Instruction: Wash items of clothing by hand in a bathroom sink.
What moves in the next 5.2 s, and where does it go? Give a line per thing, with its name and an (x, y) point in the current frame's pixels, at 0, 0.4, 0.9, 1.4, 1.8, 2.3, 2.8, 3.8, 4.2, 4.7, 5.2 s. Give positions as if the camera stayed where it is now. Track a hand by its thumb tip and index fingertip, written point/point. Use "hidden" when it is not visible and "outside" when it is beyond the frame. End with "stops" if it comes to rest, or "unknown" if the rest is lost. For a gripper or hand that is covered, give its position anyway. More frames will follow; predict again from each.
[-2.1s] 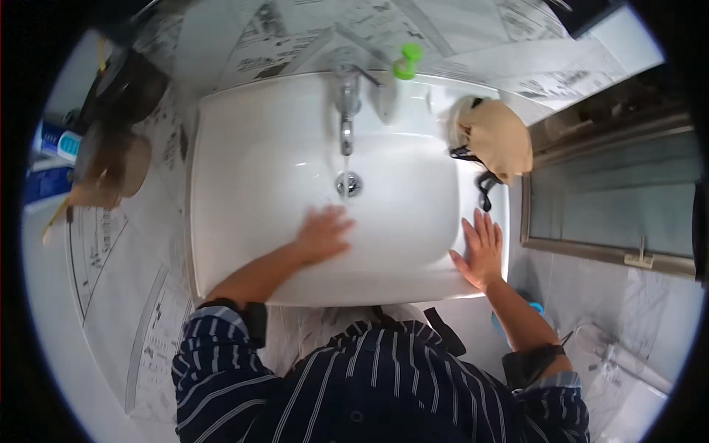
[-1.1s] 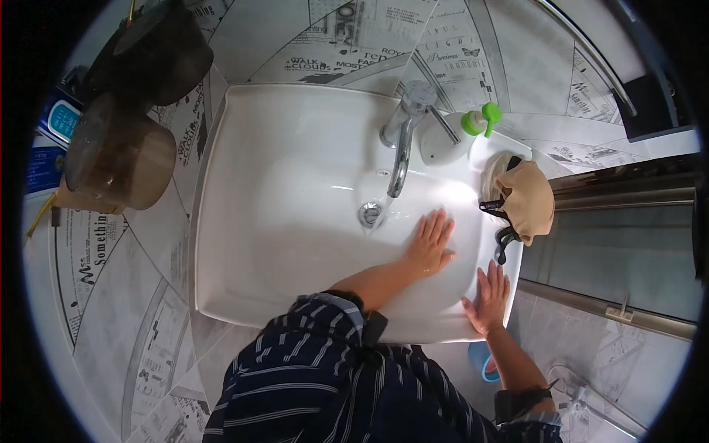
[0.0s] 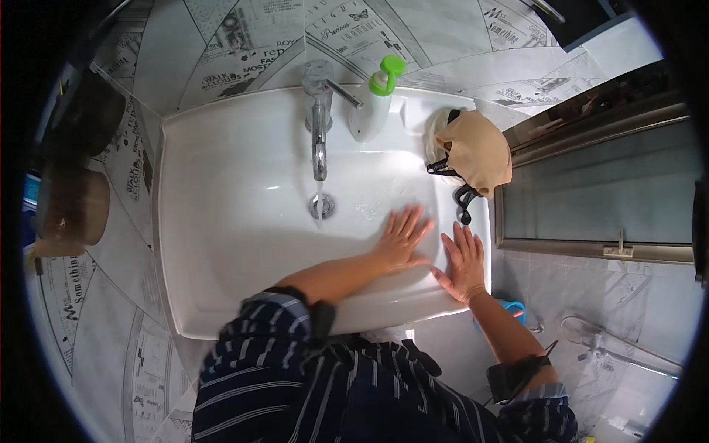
beige bra: (479, 151) (479, 151) (479, 151) (479, 151) (479, 151) (453, 142) (438, 190) (272, 230) (292, 224) (354, 206) (309, 241)
black bra: (463, 196) (463, 196) (463, 196) (463, 196) (463, 196) (434, 205) (403, 215) (302, 262) (327, 232) (295, 204) (270, 200)
pink underwear: hidden hidden hidden hidden hidden hidden hidden (289, 181) (357, 181) stops
cream underwear: (435, 133) (435, 133) (435, 133) (435, 133) (435, 133) hidden hidden (319, 258) (235, 251) stops
left hand: (424, 253)/(423, 217) (305, 241)/(299, 210) (340, 240)/(327, 203) (341, 239)/(328, 207) (341, 240)/(327, 209) (341, 241)/(333, 215) (344, 235)/(326, 207) (269, 249)/(243, 219) (287, 247)/(261, 214) (358, 242)/(351, 202) (304, 245)/(303, 224)
right hand: (434, 270)/(445, 235) (437, 269)/(447, 234) (434, 268)/(445, 234) (437, 268)/(448, 234) (507, 179)/(516, 174) (444, 169)/(475, 155) (438, 217)/(439, 197) (279, 214)/(287, 188) (354, 194)/(343, 194) (397, 249)/(401, 216) (391, 218)/(390, 208)

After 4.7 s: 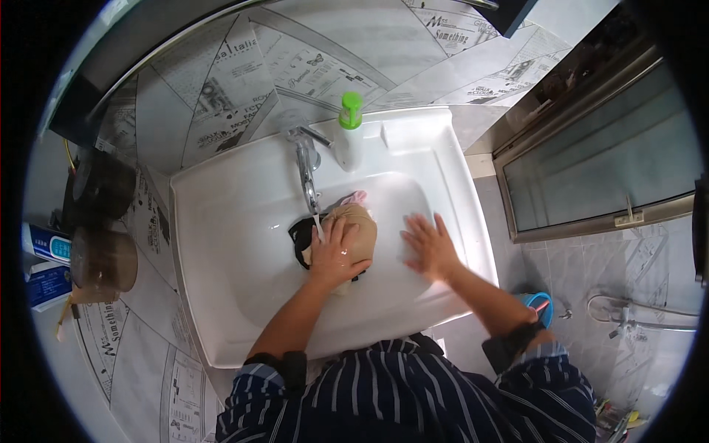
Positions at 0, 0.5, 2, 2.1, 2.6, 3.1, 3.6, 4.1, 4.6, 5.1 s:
beige bra: (352, 230) (316, 268) (324, 264) (319, 274) (277, 270) stops
black bra: (301, 236) (277, 237) (291, 216) (289, 222) (254, 242) stops
pink underwear: (354, 199) (354, 199) (336, 209) (340, 213) (328, 221) (316, 231) (325, 227) (344, 217) (328, 218) (327, 231)
left hand: (366, 262)/(354, 227) (316, 272)/(313, 253) (335, 235)/(325, 223) (330, 240)/(321, 228) (331, 253)/(326, 232) (319, 239)/(313, 230) (318, 228)/(314, 224) (351, 241)/(334, 218) (326, 233)/(317, 217) (330, 243)/(321, 226)
right hand: (404, 264)/(403, 232) (393, 236)/(392, 226) (344, 236)/(341, 225) (344, 245)/(342, 231) (341, 265)/(336, 246) (344, 255)/(341, 240) (351, 236)/(352, 218) (361, 244)/(364, 210) (342, 246)/(342, 222) (349, 245)/(345, 221)

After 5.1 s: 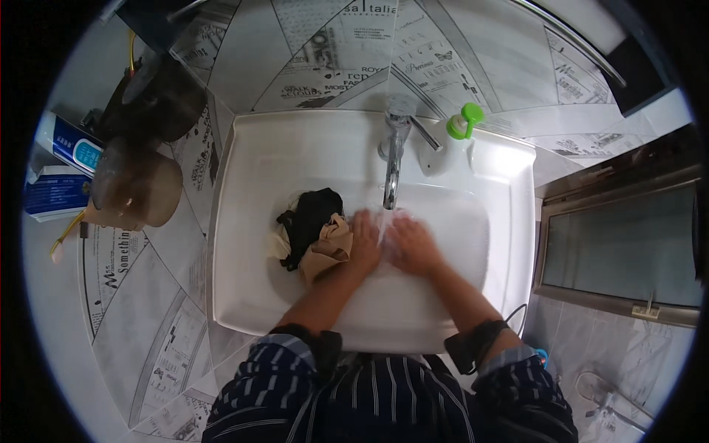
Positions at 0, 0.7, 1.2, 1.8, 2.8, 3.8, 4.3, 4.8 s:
pink underwear: (388, 228) (362, 257) (393, 232) (412, 247) (406, 230) (397, 245) (384, 231) (388, 229)
left hand: (378, 237)/(374, 217) (380, 221)/(391, 231) (360, 203)/(355, 202) (364, 216)/(371, 224) (355, 198)/(359, 208) (391, 208)/(416, 225) (387, 227)/(395, 240) (389, 225)/(399, 219)
right hand: (396, 246)/(400, 221) (344, 274)/(359, 255) (412, 252)/(418, 222) (401, 257)/(409, 238) (397, 248)/(407, 216) (406, 230)/(398, 229) (390, 198)/(380, 210) (400, 206)/(391, 205)

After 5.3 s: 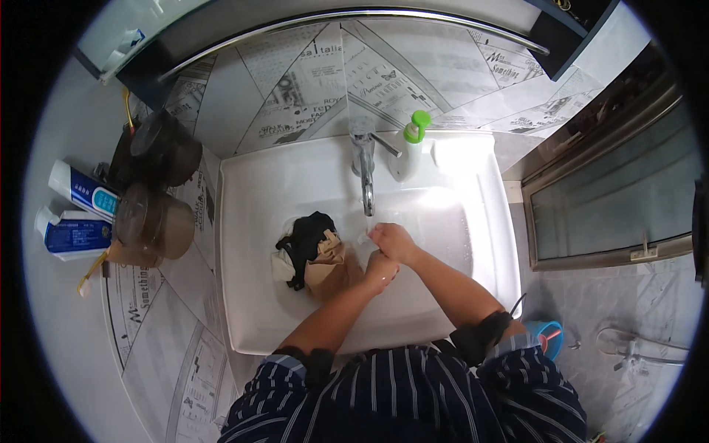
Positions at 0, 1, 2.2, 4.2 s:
beige bra: (331, 269) (331, 269) (398, 250) (397, 263)
pink underwear: (373, 236) (491, 183) (485, 166) (485, 166)
left hand: (401, 255)/(399, 262) (424, 233)/(416, 209) (368, 231)/(364, 233) (385, 243)/(397, 244)
right hand: (369, 240)/(369, 237) (496, 191)/(500, 179) (408, 235)/(405, 235) (394, 239)/(397, 238)

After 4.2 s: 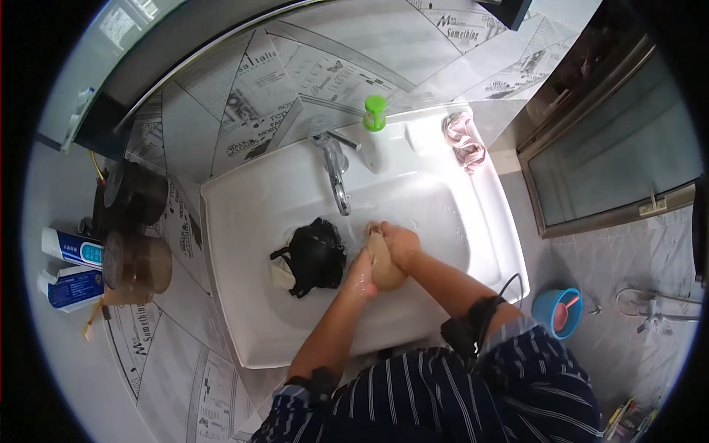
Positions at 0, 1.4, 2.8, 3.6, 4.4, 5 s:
beige bra: (383, 260) (354, 256) (364, 284) (381, 227) (395, 207) (457, 139)
left hand: (373, 240)/(387, 239) (355, 248)/(355, 243) (379, 196)/(366, 222) (394, 271)/(399, 268) (422, 255)/(412, 244) (300, 275)/(305, 271)
right hand: (382, 235)/(386, 232) (348, 272)/(339, 223) (331, 253)/(337, 235) (352, 262)/(349, 251) (386, 234)/(418, 189) (448, 154)/(470, 122)

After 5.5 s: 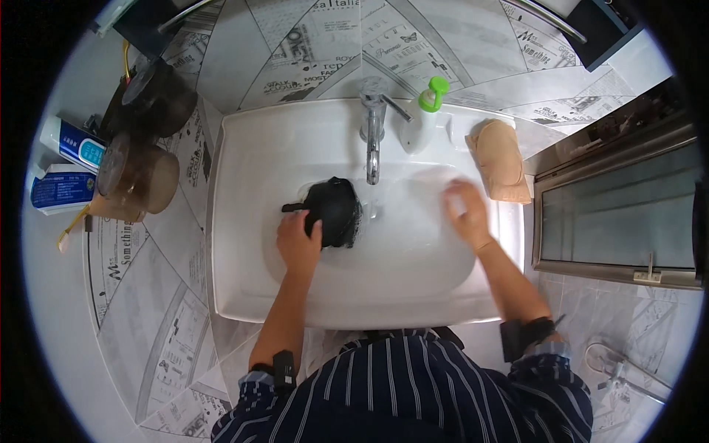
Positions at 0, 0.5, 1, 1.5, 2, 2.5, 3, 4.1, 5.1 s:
black bra: (331, 213) (356, 232) (399, 227) (383, 211) (378, 229) (361, 237) (385, 238) (370, 311) (387, 312)
left hand: (317, 222)/(306, 211) (347, 238)/(344, 233) (407, 242)/(393, 217) (392, 236)/(386, 196) (364, 221)/(379, 241) (355, 213)/(373, 211) (356, 225)/(349, 231) (319, 269)/(318, 227) (353, 270)/(363, 232)
right hand: (448, 199)/(451, 193) (370, 215)/(367, 218) (407, 228)/(424, 207) (394, 209)/(408, 198) (384, 219)/(395, 195) (351, 237)/(366, 229) (411, 213)/(408, 212) (394, 247)/(399, 245) (402, 262)/(389, 243)

